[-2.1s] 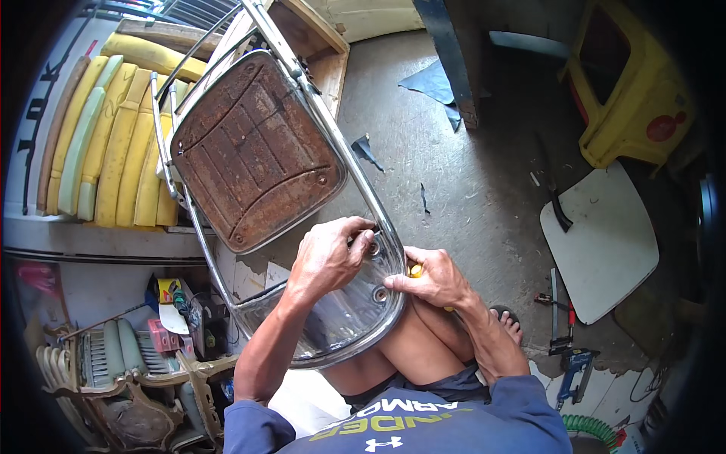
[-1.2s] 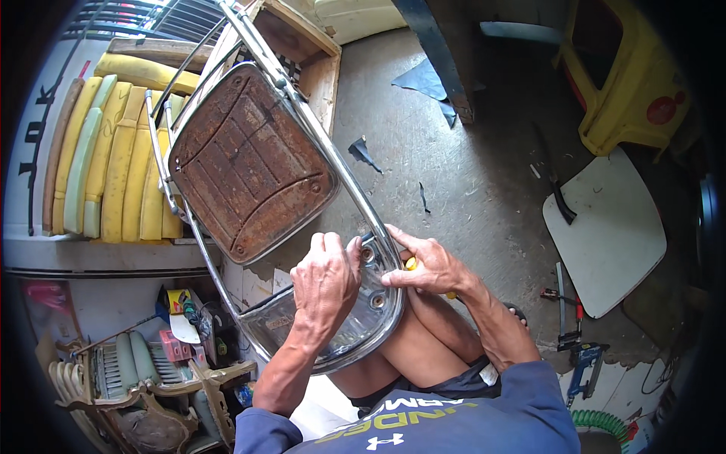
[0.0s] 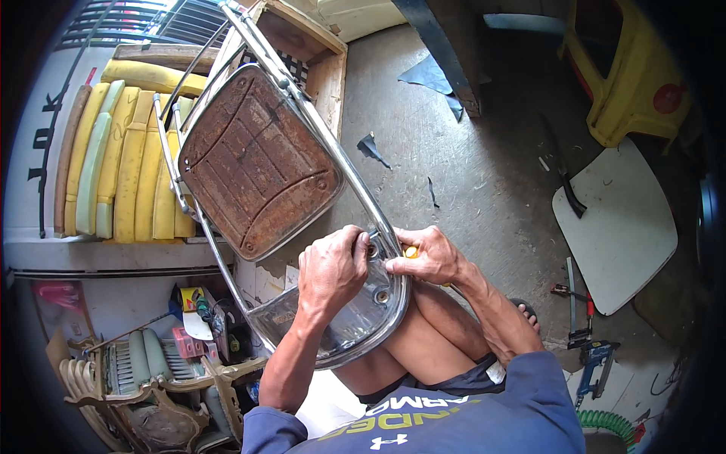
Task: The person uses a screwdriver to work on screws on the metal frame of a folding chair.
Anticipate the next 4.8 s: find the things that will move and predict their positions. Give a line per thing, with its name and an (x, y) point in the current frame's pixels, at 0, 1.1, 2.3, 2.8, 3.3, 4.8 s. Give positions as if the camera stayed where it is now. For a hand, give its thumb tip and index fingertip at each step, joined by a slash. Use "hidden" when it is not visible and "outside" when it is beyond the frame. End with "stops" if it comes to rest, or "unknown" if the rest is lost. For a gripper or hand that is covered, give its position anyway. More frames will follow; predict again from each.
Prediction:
metal folding chair with rusty seat: (272, 188) (290, 188) (271, 189) (269, 189) stops
yellow-handled screwdriver: (411, 252) (408, 257) hidden (456, 289) hidden hidden
left hand: (365, 236)/(358, 241) (367, 235)/(358, 247) (368, 234)/(366, 242) (371, 234)/(371, 245) (373, 233)/(371, 244) (379, 229)/(373, 243)
right hand: (389, 264)/(380, 239) (386, 266)/(380, 238) (386, 253)/(379, 245) stops

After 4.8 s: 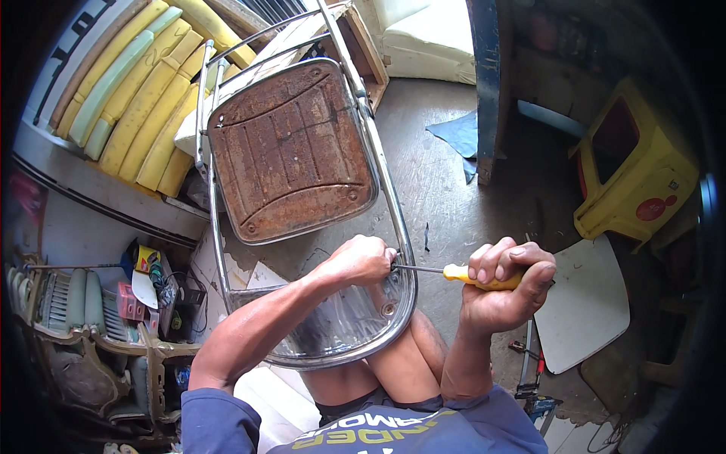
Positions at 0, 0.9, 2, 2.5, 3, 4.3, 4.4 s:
yellow-handled screwdriver: hidden (461, 261) (458, 261) (457, 262) (461, 266) (473, 325) (470, 330)
left hand: (394, 252)/(380, 264) (397, 253)/(382, 264) (400, 254)/(383, 265) (394, 252)/(381, 262) (397, 254)/(383, 260) (409, 352)/(415, 346) (419, 406)/(424, 401)

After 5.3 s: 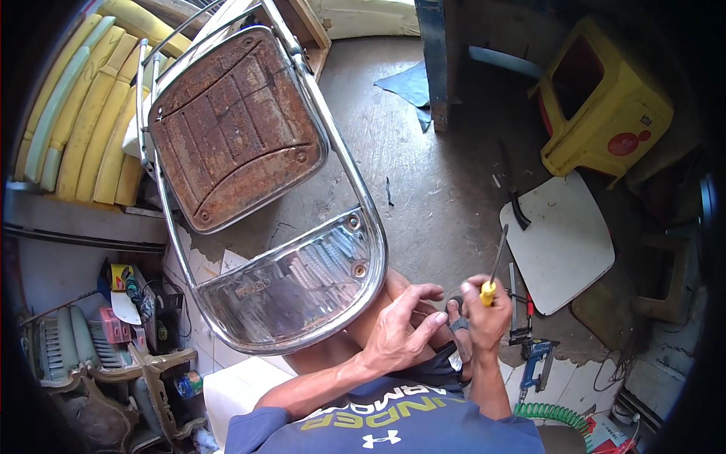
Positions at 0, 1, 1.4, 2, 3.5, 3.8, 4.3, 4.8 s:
yellow-handled screwdriver: (490, 286) (438, 311) (443, 311) (462, 305) (421, 286) (432, 284) (416, 284) (419, 289)
small metal screw: hidden (376, 254) (386, 253) (403, 268) (402, 259) (406, 257) stops
left hand: (444, 317)/(439, 294) (335, 254)/(348, 251) (350, 254)/(360, 249) (387, 287)/(402, 269) (392, 276)/(407, 266) (391, 269)/(406, 263) (390, 265)/(403, 263) (390, 265)/(400, 262)
right hand: (466, 288)/(468, 284) (445, 326)/(443, 297) (451, 325)/(447, 298) (472, 320)/(465, 291) (457, 302)/(432, 277) (471, 303)/(450, 270) (458, 307)/(422, 263) (455, 314)/(439, 265)

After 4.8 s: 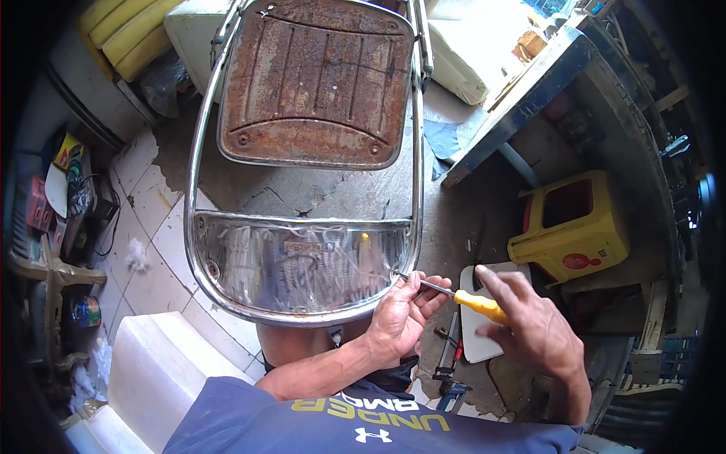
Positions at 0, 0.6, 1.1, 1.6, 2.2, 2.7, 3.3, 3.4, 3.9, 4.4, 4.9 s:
metal folding chair with rusty seat: (313, 123) (313, 123) (313, 123) (313, 123) (313, 123) (313, 123) (313, 123) (313, 123) (313, 123) (323, 126) (342, 162)
yellow-handled screwdriver: (464, 299) (459, 299) (458, 304) (459, 301) (460, 298) (461, 296) (458, 299) (459, 300) (525, 319) (436, 333) (496, 261)
small metal screw: (398, 274) (397, 273) (398, 273) (396, 271) (394, 269) (395, 270) (393, 269) (392, 269) (364, 270) stops
left hand: (413, 276)/(423, 277) (406, 273)/(419, 272) (409, 277)/(422, 276) (409, 277)/(422, 274) (409, 274)/(421, 274) (411, 275)/(423, 273) (411, 277)/(423, 274) (411, 278)/(422, 275) (172, 266)/(165, 254) (181, 272)/(203, 259) (221, 300)/(252, 290)
right hand: (488, 320)/(486, 286) (488, 324)/(485, 286) (483, 322)/(481, 283) (480, 328)/(485, 278) (486, 320)/(483, 279) (484, 317)/(485, 286) (483, 322)/(487, 287) (483, 320)/(487, 289) (498, 321)/(503, 313) (425, 329)/(423, 330) (491, 254)/(471, 246)

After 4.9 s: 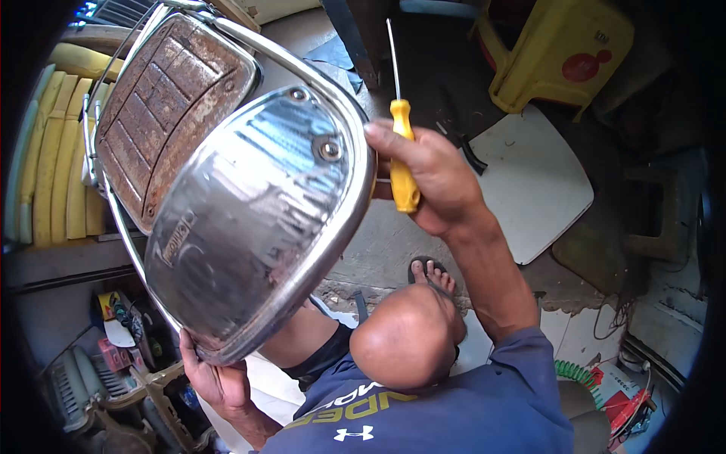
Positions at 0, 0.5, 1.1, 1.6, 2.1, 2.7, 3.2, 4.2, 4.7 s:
metal folding chair with rusty seat: (204, 165) (206, 148) (209, 135) (206, 126) (221, 113) (221, 103) (228, 97) stops
yellow-handled screwdriver: (402, 127) (433, 83) hidden hidden (275, 239) (225, 289) (235, 303) (191, 332) (185, 334)
left hand: (179, 336)/(186, 318) (156, 352)/(166, 311) (203, 322)/(207, 295) (219, 302)/(229, 279) (236, 296)/(240, 274) (229, 301)/(235, 278) (246, 293)/(248, 271) (235, 285)/(236, 272) (243, 283)/(240, 266)
right hand: (374, 125)/(351, 135) (413, 57)/(382, 62) (339, 254)/(337, 245) (430, 234)/(430, 230) (271, 254)/(263, 244) (231, 289)/(217, 286) (236, 291)/(216, 285) (203, 352)/(174, 343) (193, 357)/(169, 346)

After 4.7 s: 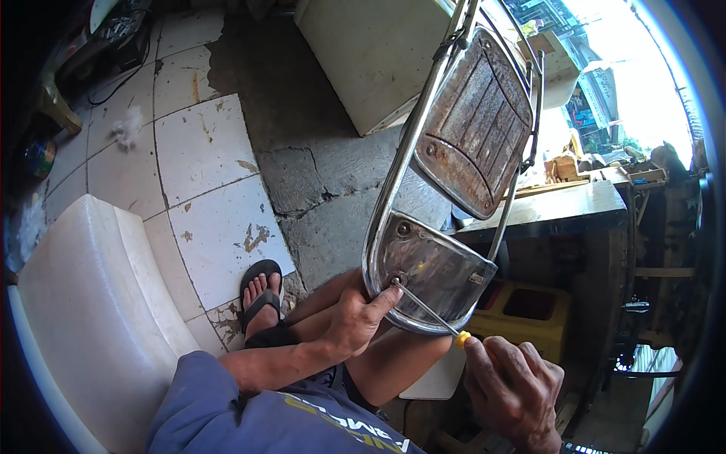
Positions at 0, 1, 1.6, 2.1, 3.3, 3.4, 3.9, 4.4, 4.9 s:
yellow-handled screwdriver: (462, 338) (462, 360) (456, 357) (438, 345) (430, 349) (429, 335) (432, 339) stops
right hand: (480, 366)/(474, 345) (448, 404)/(434, 360) (449, 405)/(418, 362) (457, 390)/(412, 339) (442, 385)/(399, 342) (443, 394)/(429, 352) (453, 397)/(456, 367) (456, 398)/(454, 371) (458, 403)/(448, 374)

